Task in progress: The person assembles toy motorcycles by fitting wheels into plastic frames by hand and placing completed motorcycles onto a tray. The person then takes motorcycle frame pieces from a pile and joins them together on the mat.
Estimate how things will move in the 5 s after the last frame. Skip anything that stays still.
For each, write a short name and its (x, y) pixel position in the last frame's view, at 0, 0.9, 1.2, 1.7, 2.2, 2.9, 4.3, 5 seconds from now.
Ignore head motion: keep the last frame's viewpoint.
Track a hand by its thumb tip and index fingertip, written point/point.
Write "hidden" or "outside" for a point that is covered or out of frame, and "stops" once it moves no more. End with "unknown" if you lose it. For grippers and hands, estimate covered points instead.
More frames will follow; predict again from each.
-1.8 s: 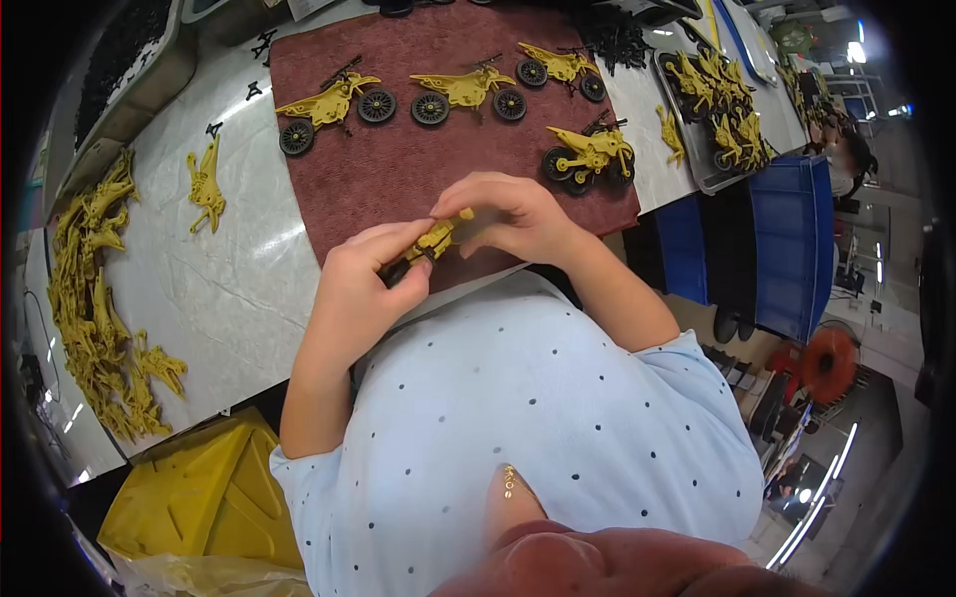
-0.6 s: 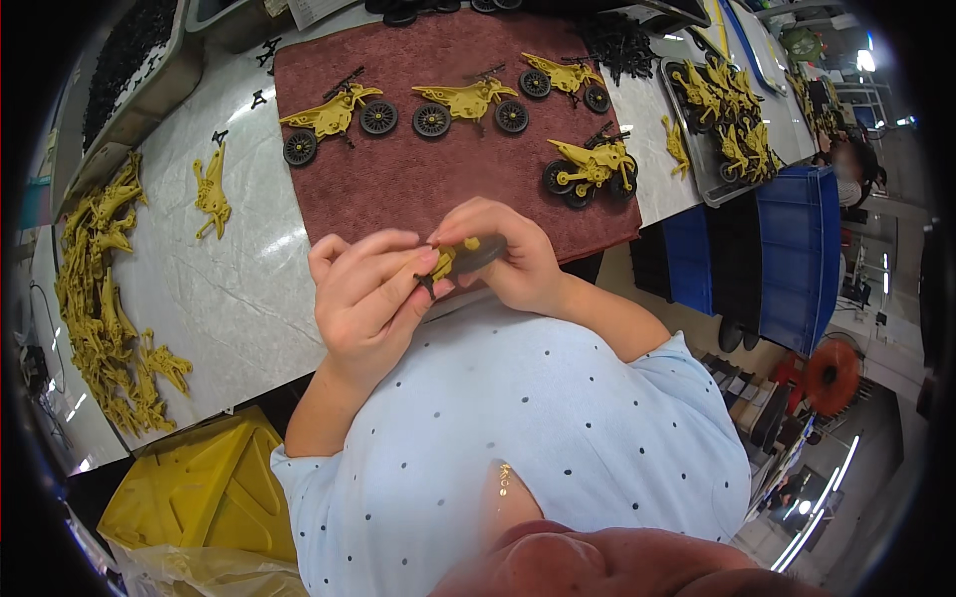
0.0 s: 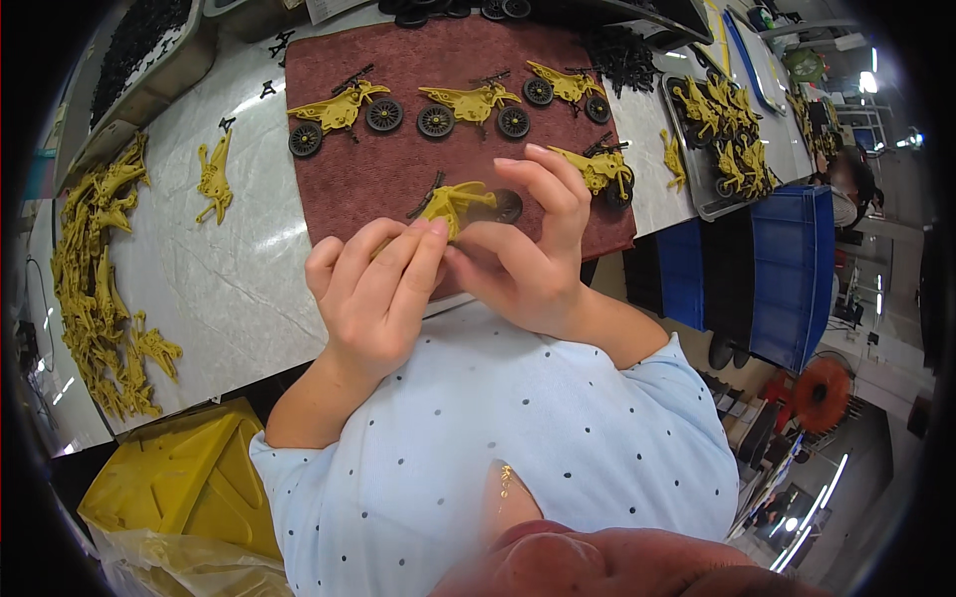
yellow toy motorcycle: (445, 216) (451, 220) (443, 222) (462, 260) (454, 277) (454, 279) (461, 293) (447, 229)
left hand: (438, 260)/(431, 222) (443, 273)/(451, 239) (440, 262)/(444, 237) (460, 283)/(457, 257) (457, 294)/(449, 269) (441, 308)/(428, 287) (454, 310)/(459, 276) (429, 278)/(416, 167)
right hand: (452, 256)/(473, 237) (474, 241)/(488, 235) (468, 251)/(483, 242) (486, 280)/(477, 247) (471, 275)/(461, 255) (473, 305)/(468, 236) (484, 285)/(482, 262) (486, 248)/(475, 205)

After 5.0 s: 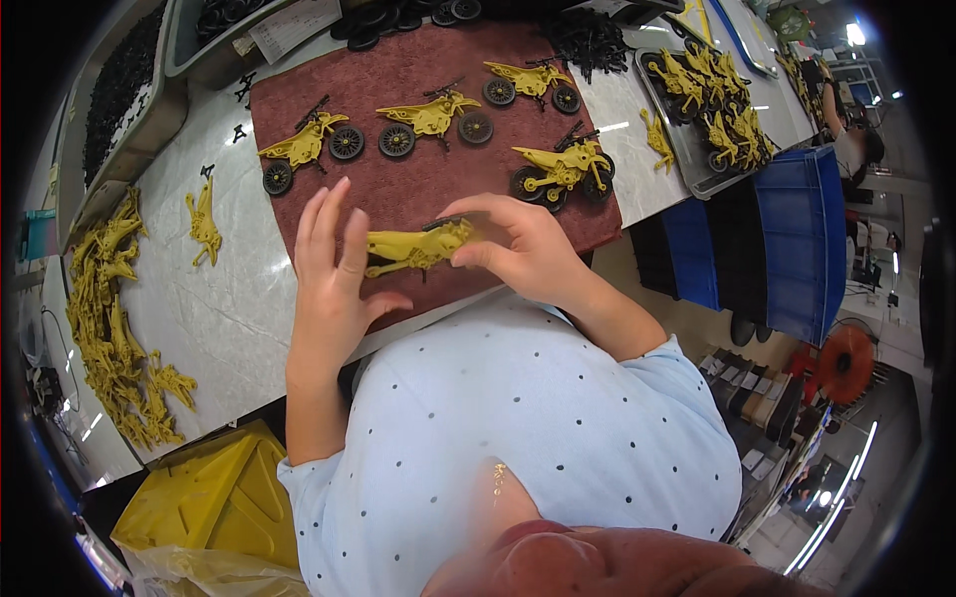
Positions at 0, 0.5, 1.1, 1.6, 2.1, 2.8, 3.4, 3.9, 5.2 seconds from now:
yellow toy motorcycle: (415, 248) (433, 246) (441, 250) (467, 214) stops
yellow motorcycle frame half: (203, 224) (203, 224) (203, 224) (203, 224) (206, 215) (299, 136) (309, 135) (311, 138) (315, 126)
left hand: (409, 296)/(363, 199) (411, 260)/(405, 237) (395, 240)/(405, 228) (315, 238)/(308, 220) (211, 225)/(185, 201) (285, 150)/(264, 123) (300, 157)/(292, 127) (306, 159)/(301, 134) (310, 151)/(306, 134)
right hand: (456, 262)/(440, 220) (463, 241)/(457, 215) (465, 224)/(446, 215) (496, 202)/(507, 172) (495, 189)/(497, 170) (321, 140)/(317, 130) (306, 127)/(315, 96) (314, 134)/(322, 101) (313, 158)/(320, 93)

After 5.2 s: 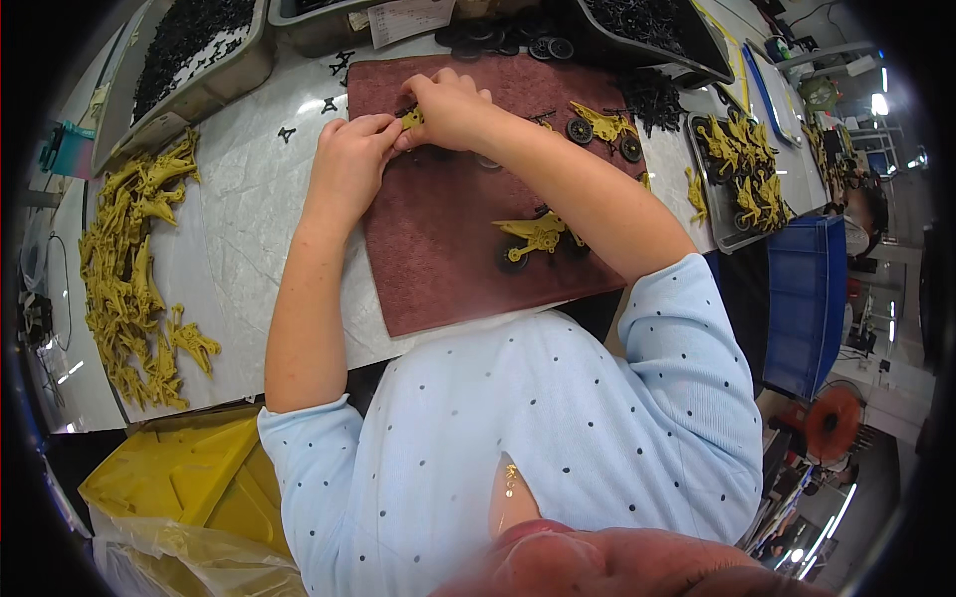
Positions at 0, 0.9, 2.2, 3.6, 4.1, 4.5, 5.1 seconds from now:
yellow toy motorcycle: (408, 125) (408, 136) (440, 257) (425, 237) (491, 256) (509, 265) (519, 281)
yellow motorcycle frame half: (409, 119) hidden (431, 251) (404, 228) (472, 255) (496, 265) (518, 277)
left hand: (400, 142)/(398, 125) (392, 140)/(400, 126) (414, 276)/(418, 251) (390, 274)/(380, 228) (435, 292)/(408, 238) (430, 308)/(433, 277) (473, 320)/(475, 271)
right hand: (395, 150)/(410, 90) (390, 150)/(410, 83) (418, 250)/(448, 209) (504, 204)/(505, 187) (458, 287)/(452, 216) (476, 283)/(500, 180) (489, 311)/(502, 263)

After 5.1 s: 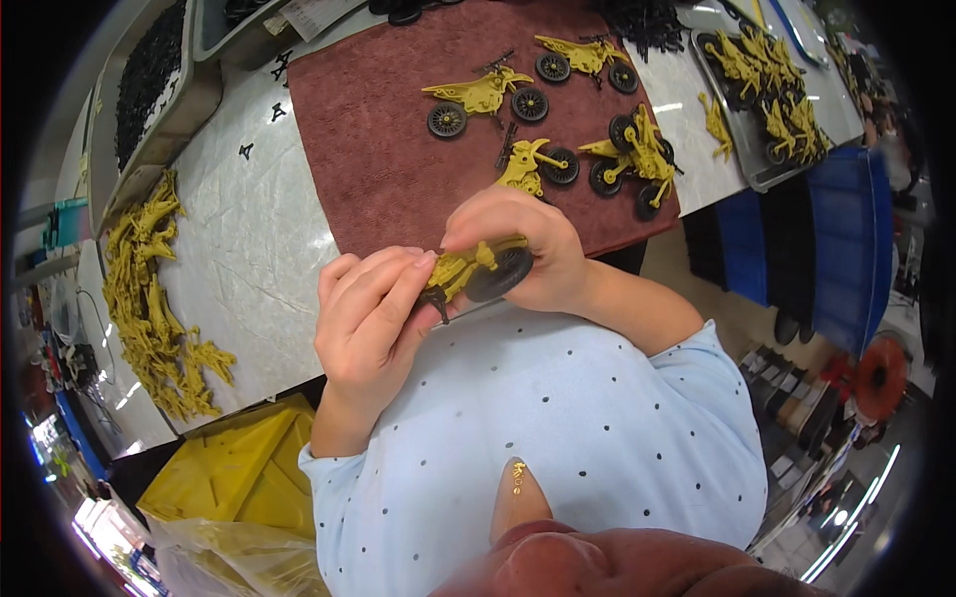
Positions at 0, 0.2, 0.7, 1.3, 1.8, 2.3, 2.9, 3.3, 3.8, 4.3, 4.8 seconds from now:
yellow toy motorcycle: (454, 275) (468, 278) (478, 290) (480, 304) (479, 288) (464, 249) (452, 210) (448, 206) (479, 272) (477, 288) (463, 282)
yellow motorcycle frame half: (451, 270) (465, 272) (474, 285) (477, 301) (475, 285) (460, 244) (452, 210) (448, 206) (476, 267) (477, 287) (463, 282)
left hand: (441, 309)/(422, 260) (445, 308)/(436, 258) (444, 321)/(453, 267) (461, 327)/(455, 284) (463, 317)/(452, 273) (466, 281)/(444, 235) (444, 262)/(429, 230) (449, 277)/(445, 239) (469, 304)/(453, 275) (463, 319)/(455, 294) (466, 325)/(438, 262)
right hand: (453, 299)/(450, 247) (467, 308)/(460, 250) (479, 319)/(470, 260) (476, 329)/(472, 280) (476, 321)/(466, 264) (490, 263)/(471, 215) (497, 238)/(502, 219) (481, 234)/(495, 227) (500, 293)/(479, 199) (476, 310)/(466, 264) (480, 295)/(473, 260)

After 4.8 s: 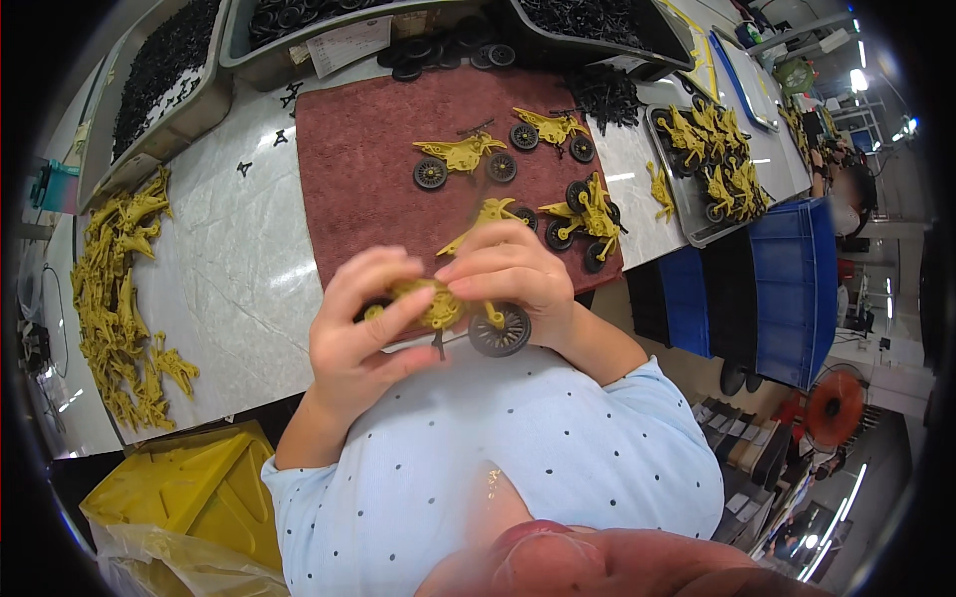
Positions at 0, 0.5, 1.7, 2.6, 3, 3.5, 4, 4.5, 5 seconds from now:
yellow toy motorcycle: (439, 307) (435, 269) (442, 289) (443, 276) (446, 273) (460, 253) (460, 254) (459, 251) (421, 241)
yellow motorcycle frame half: (439, 307) (435, 269) (442, 289) (443, 273) (445, 270) (459, 250) (460, 254) (459, 251) (421, 241)
left hand: (437, 347)/(422, 286) (408, 287)/(379, 248) (394, 274)/(417, 276) (429, 292)/(430, 274) (439, 295)/(429, 268) (435, 290)/(423, 262) (449, 305)/(442, 274) (450, 308)/(456, 283) (410, 282)/(417, 261)
right hand: (450, 322)/(451, 287) (472, 255)/(471, 190) (498, 304)/(449, 231) (453, 285)/(447, 258) (458, 284)/(448, 254) (480, 278)/(494, 219) (478, 286)/(488, 273) (472, 276)/(500, 280) (469, 273)/(474, 262)

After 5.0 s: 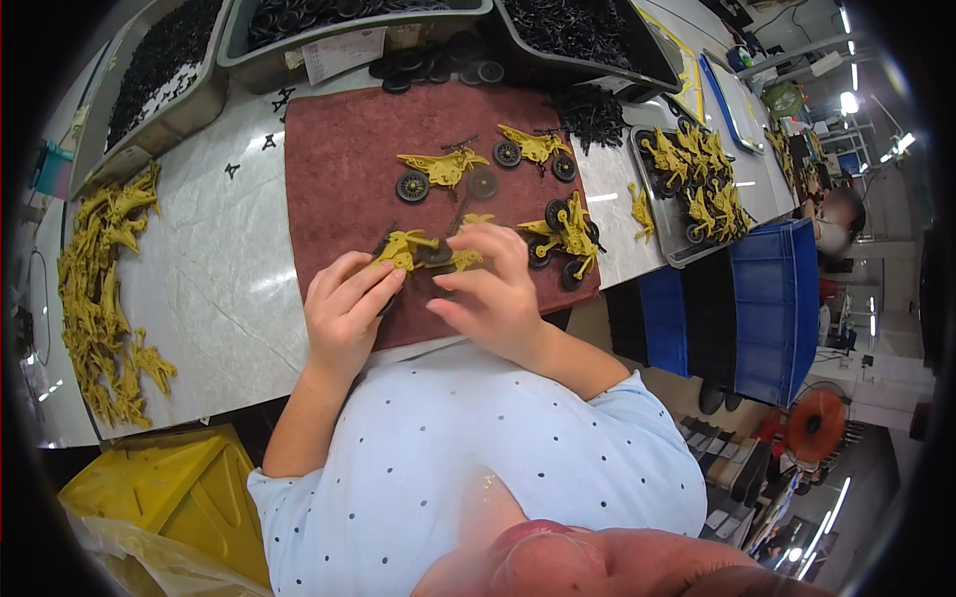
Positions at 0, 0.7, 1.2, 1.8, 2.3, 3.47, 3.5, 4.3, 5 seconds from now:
yellow toy motorcycle: (400, 252) (376, 267) stops
yellow motorcycle frame half: (400, 252) (376, 267) stops
yellow motorcycle frame half: (149, 363) (149, 363) (138, 359) (178, 280) stops
yellow motorcycle frame half: hidden hidden hidden hidden (115, 319) (457, 151) (454, 148) (412, 135) (435, 157)
left hand: (388, 293)/(396, 272) (351, 321)/(366, 298) (164, 338)/(137, 342) (135, 364)/(126, 358) (130, 324)/(118, 316) (437, 163)/(454, 130) (433, 165)/(447, 132) (396, 156)/(391, 128) (419, 177)/(419, 150)
right hand: (446, 286)/(452, 275) (470, 199)/(473, 168) (528, 219)/(526, 198) (529, 227)/(527, 214) (498, 246)/(497, 230) (468, 143)/(466, 118) (465, 148)/(463, 119) (472, 190)/(472, 158) (462, 159)/(462, 123)

